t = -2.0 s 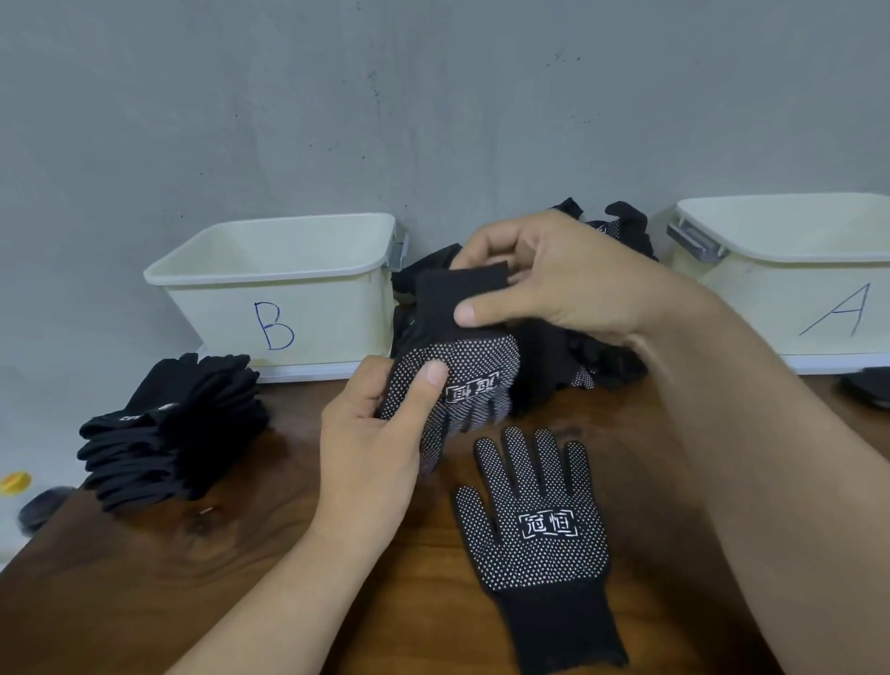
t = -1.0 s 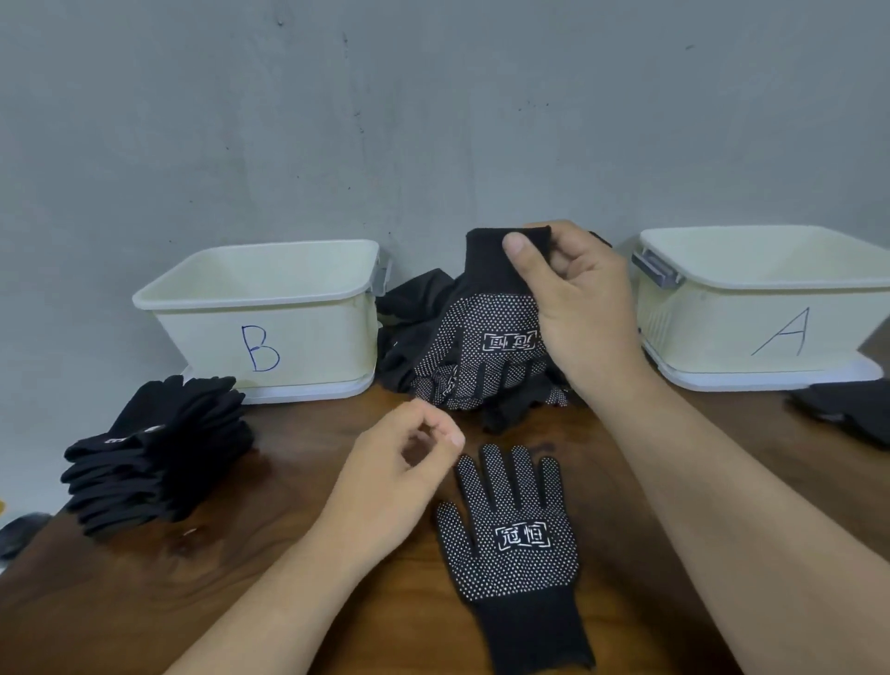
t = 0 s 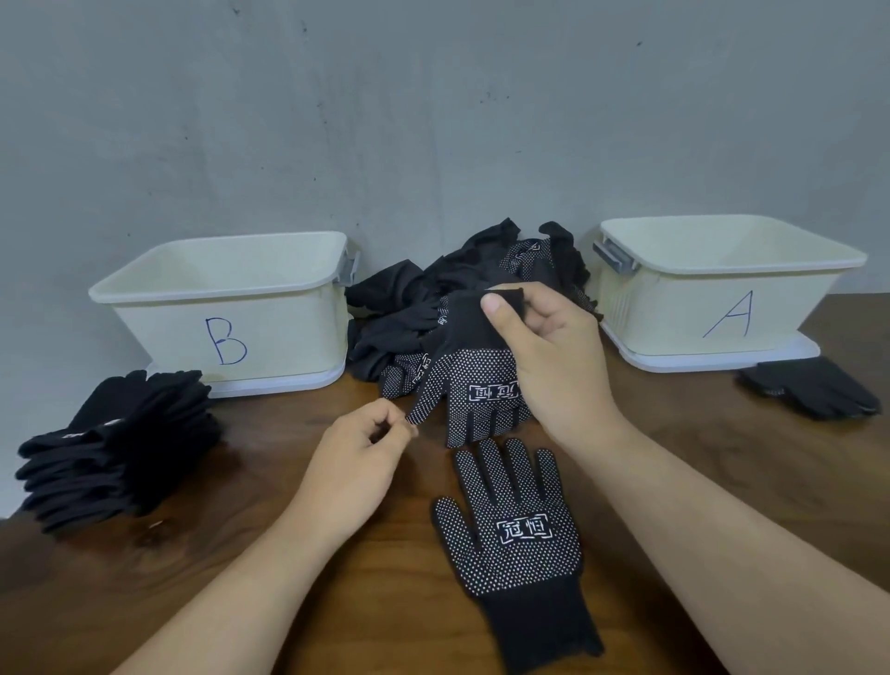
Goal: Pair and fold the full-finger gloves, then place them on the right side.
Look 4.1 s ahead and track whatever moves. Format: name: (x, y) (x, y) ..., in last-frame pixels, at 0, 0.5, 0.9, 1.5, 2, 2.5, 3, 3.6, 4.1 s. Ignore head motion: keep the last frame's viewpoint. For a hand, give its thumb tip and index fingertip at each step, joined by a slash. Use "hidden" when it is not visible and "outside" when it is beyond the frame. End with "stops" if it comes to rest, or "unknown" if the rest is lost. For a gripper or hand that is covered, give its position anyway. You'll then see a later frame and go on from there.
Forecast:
black dotted glove: (476, 373) (507, 455) (512, 525) (533, 478) (529, 483) (528, 486) (527, 485) (530, 495) (540, 501)
left hand: (409, 423)/(408, 442) (415, 424)/(413, 444) (422, 429)/(426, 444) (480, 508)/(474, 463) (483, 512)/(483, 457) (480, 509)/(491, 473) (476, 506)/(485, 451) (514, 520)/(520, 496) (530, 570)/(530, 507)
right hand: (495, 306)/(485, 295) (526, 411)/(519, 401) (536, 580)/(512, 560) (526, 504)/(521, 514) (521, 518)/(517, 526) (516, 548)/(498, 531) (524, 530)/(490, 501) (533, 486)/(510, 446) (547, 452)/(518, 414)

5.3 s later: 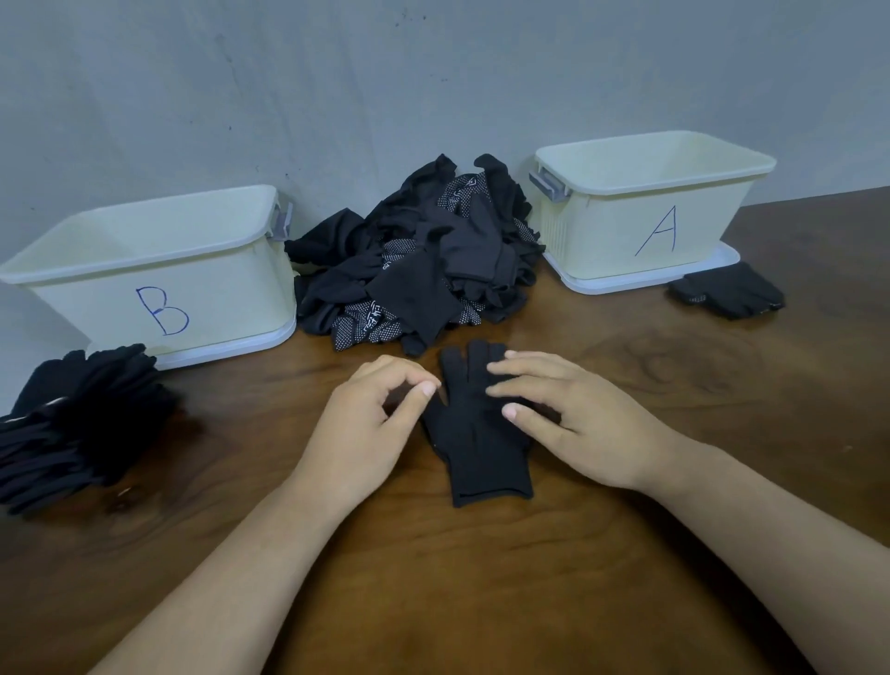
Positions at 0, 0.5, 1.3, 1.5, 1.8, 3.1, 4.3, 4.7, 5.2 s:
black dotted glove: (480, 422) (485, 419) (483, 405) (484, 399) (477, 389) (475, 401) (490, 389) (498, 378) (526, 346)
black dotted glove: hidden (484, 433) (482, 415) (483, 407) (477, 392) (475, 400) (488, 392) (497, 382) (529, 350)
left hand: (428, 385)/(441, 390) (441, 456)/(455, 447) (481, 453)/(490, 427) (476, 424)/(481, 424) (470, 407)/(485, 389) (457, 404)/(467, 370) (429, 343)/(442, 319) (439, 360)/(467, 345) (489, 346)/(502, 316)
right hand: (507, 402)/(484, 383) (484, 489)/(476, 476) (493, 443)/(481, 425) (503, 451)/(491, 387) (492, 414)/(505, 420) (493, 393)/(488, 373) (505, 353)/(484, 350) (508, 343)/(495, 322) (538, 347)/(533, 297)

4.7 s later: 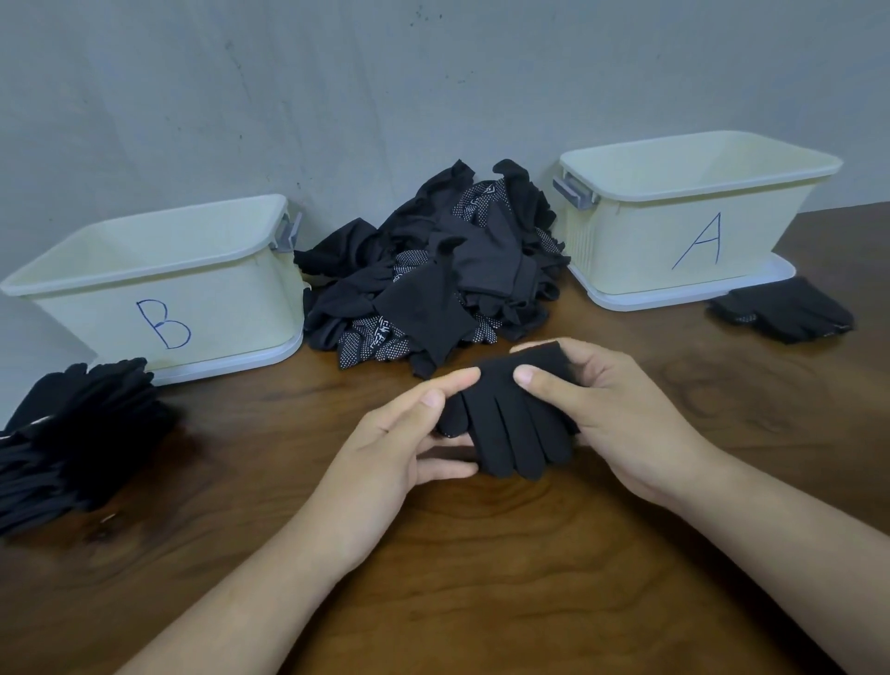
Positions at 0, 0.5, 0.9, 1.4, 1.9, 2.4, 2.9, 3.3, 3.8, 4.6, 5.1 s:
black dotted glove: (510, 409) (529, 374) (713, 300) (765, 300) (758, 308) (735, 307) (778, 300) stops
black dotted glove: (509, 415) (529, 380) (711, 306) (763, 307) (756, 315) (734, 312) (778, 308) stops
black dotted glove: (424, 306) (424, 306) (424, 306) (424, 306) (424, 306) (424, 306) (424, 306) (424, 306) (425, 326) (461, 399) (456, 433)
left hand: (442, 388)/(475, 371) (501, 372)/(516, 338) (691, 289)/(716, 280) (758, 253)/(780, 265) (753, 279)/(754, 295) (701, 297)/(707, 315) (479, 370)/(485, 375) (398, 373)/(406, 358) (424, 367)/(407, 312) (394, 361)/(385, 351) (442, 390)/(429, 424)
right hand: (522, 370)/(508, 345) (557, 374)/(552, 317) (768, 282)/(771, 254) (835, 268)/(834, 253) (824, 291)/(819, 276) (765, 295)/(752, 282) (532, 350)/(520, 337) (436, 369)/(430, 318) (443, 342)/(436, 329) (499, 326)/(500, 321) (500, 385)/(471, 399)

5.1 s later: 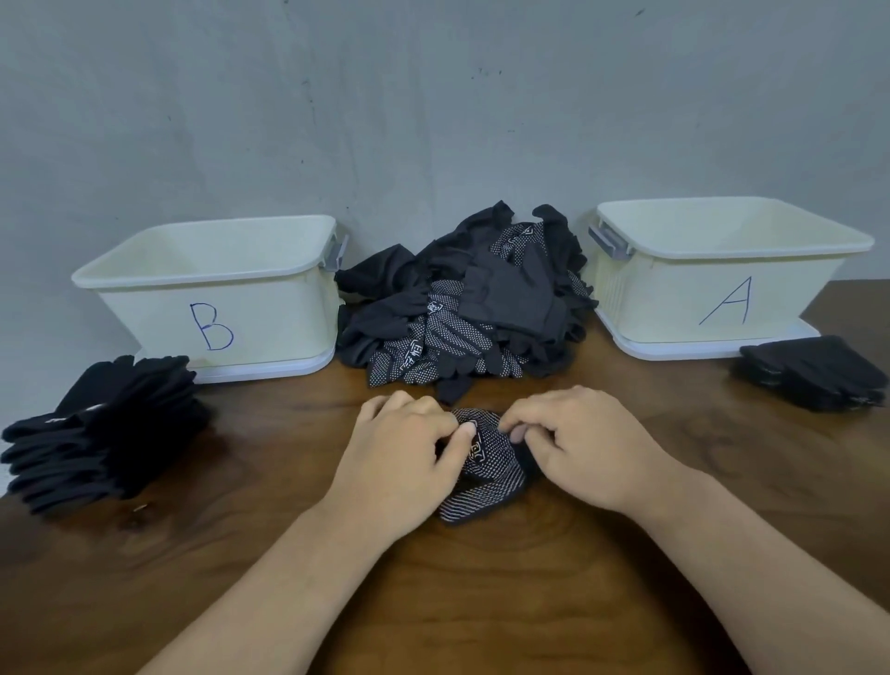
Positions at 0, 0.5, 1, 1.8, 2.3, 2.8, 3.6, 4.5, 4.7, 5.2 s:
black dotted glove: (481, 463) (491, 493) stops
black dotted glove: (453, 331) (453, 331) (453, 331) (453, 331) (453, 331) (405, 326) (436, 323) (374, 329) stops
left hand: (472, 420)/(453, 451) (484, 463)/(492, 453) (512, 532)/(485, 418) (439, 405)/(439, 397) (368, 358)/(377, 388) (358, 375)/(349, 328) (383, 359)/(370, 321) (400, 389)/(411, 347) (406, 387)/(407, 345) (392, 373)/(396, 344)
right hand: (529, 422)/(498, 431) (546, 453)/(507, 457) (508, 501)/(485, 420) (506, 478)/(492, 401) (421, 343)/(415, 330) (406, 295)/(405, 296) (424, 278)/(416, 249) (434, 331)/(443, 316) (447, 290)/(448, 301) (434, 292)/(444, 314)

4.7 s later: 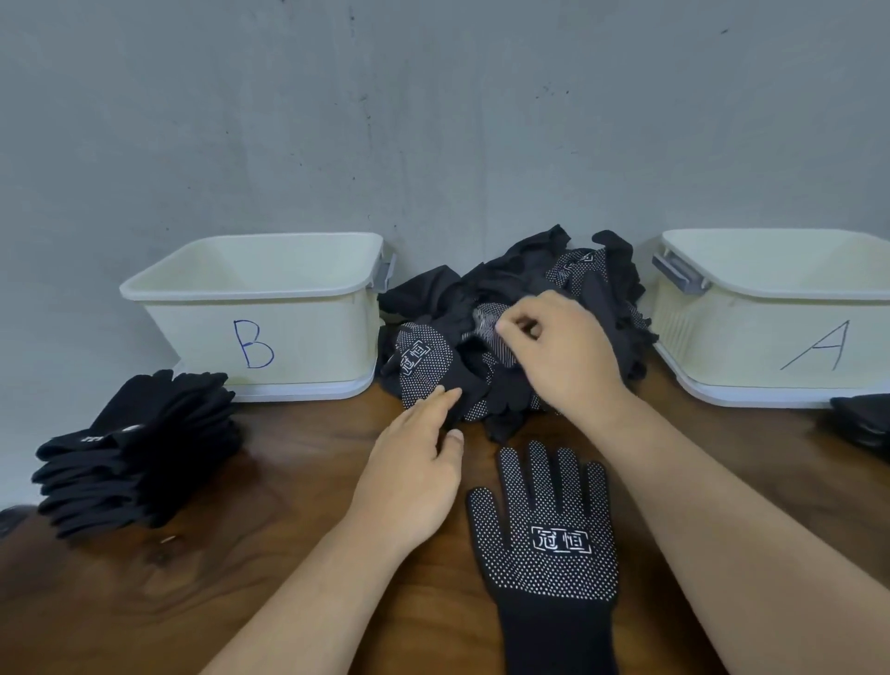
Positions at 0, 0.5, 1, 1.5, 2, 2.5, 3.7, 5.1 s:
black dotted glove: (495, 334) (500, 353) (505, 371) (524, 382) stops
black dotted glove: (580, 264) (580, 264) (580, 264) (587, 266) (625, 182) (489, 335) stops
black dotted glove: hidden hidden hidden hidden hidden hidden (592, 269) (519, 311)
left hand: (454, 423)/(457, 376) (441, 408)/(445, 375) (436, 411)/(445, 376) (442, 409)/(447, 375) (442, 410)/(444, 375) (439, 408)/(438, 372) (448, 409)/(446, 377) (450, 408)/(442, 364)
right hand: (503, 319)/(503, 331) (494, 322)/(503, 346) (512, 333)/(508, 313) (610, 301)/(601, 273) (607, 254)/(610, 198) (599, 291)/(565, 290) (565, 314)/(546, 270) (617, 324)/(605, 304)

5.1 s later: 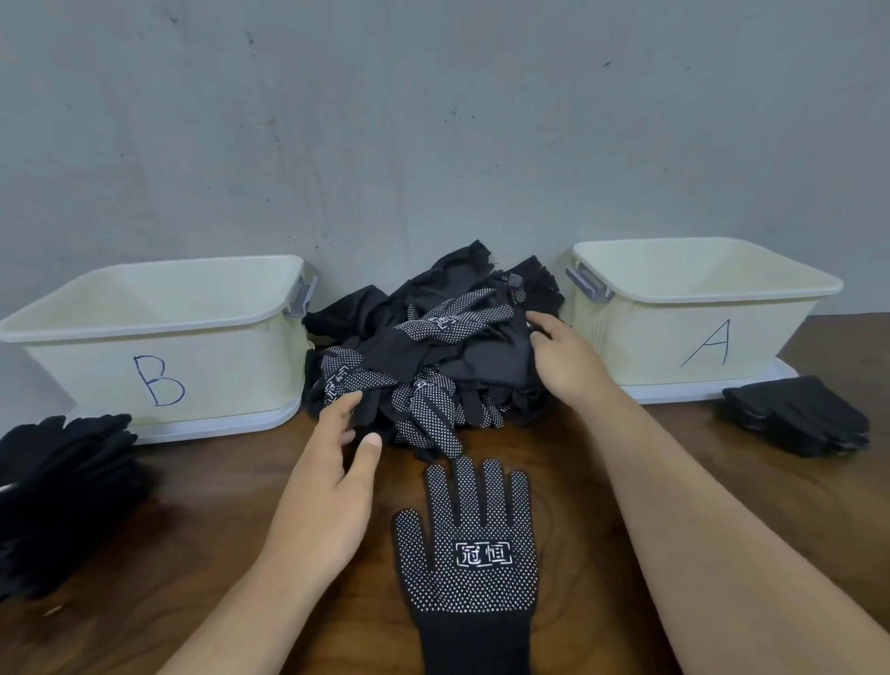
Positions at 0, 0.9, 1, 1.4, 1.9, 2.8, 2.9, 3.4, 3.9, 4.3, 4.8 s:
black dotted glove: (535, 285) (531, 281) (524, 274) (498, 201) (448, 353) (413, 399) (410, 399) (373, 388) (391, 307) (368, 452) (326, 423)
left hand: (371, 431)/(362, 386) (374, 434)/(365, 389) (375, 433)/(363, 386) (369, 431)/(358, 383) (362, 425)/(343, 384) (394, 436)/(382, 368) (405, 442)/(412, 389) (342, 420)/(325, 361) (370, 429)/(369, 371) (303, 395)/(305, 370) (280, 370)/(296, 427)
right hand: (536, 334)/(526, 315) (517, 287)/(516, 271) (518, 274)/(519, 253) (518, 183)/(498, 138) (485, 310)/(444, 319) (455, 400)/(439, 391) (455, 392)/(440, 385) (424, 354)/(440, 383) (398, 302)/(408, 294) (346, 368)/(336, 364) (314, 349)/(305, 354)

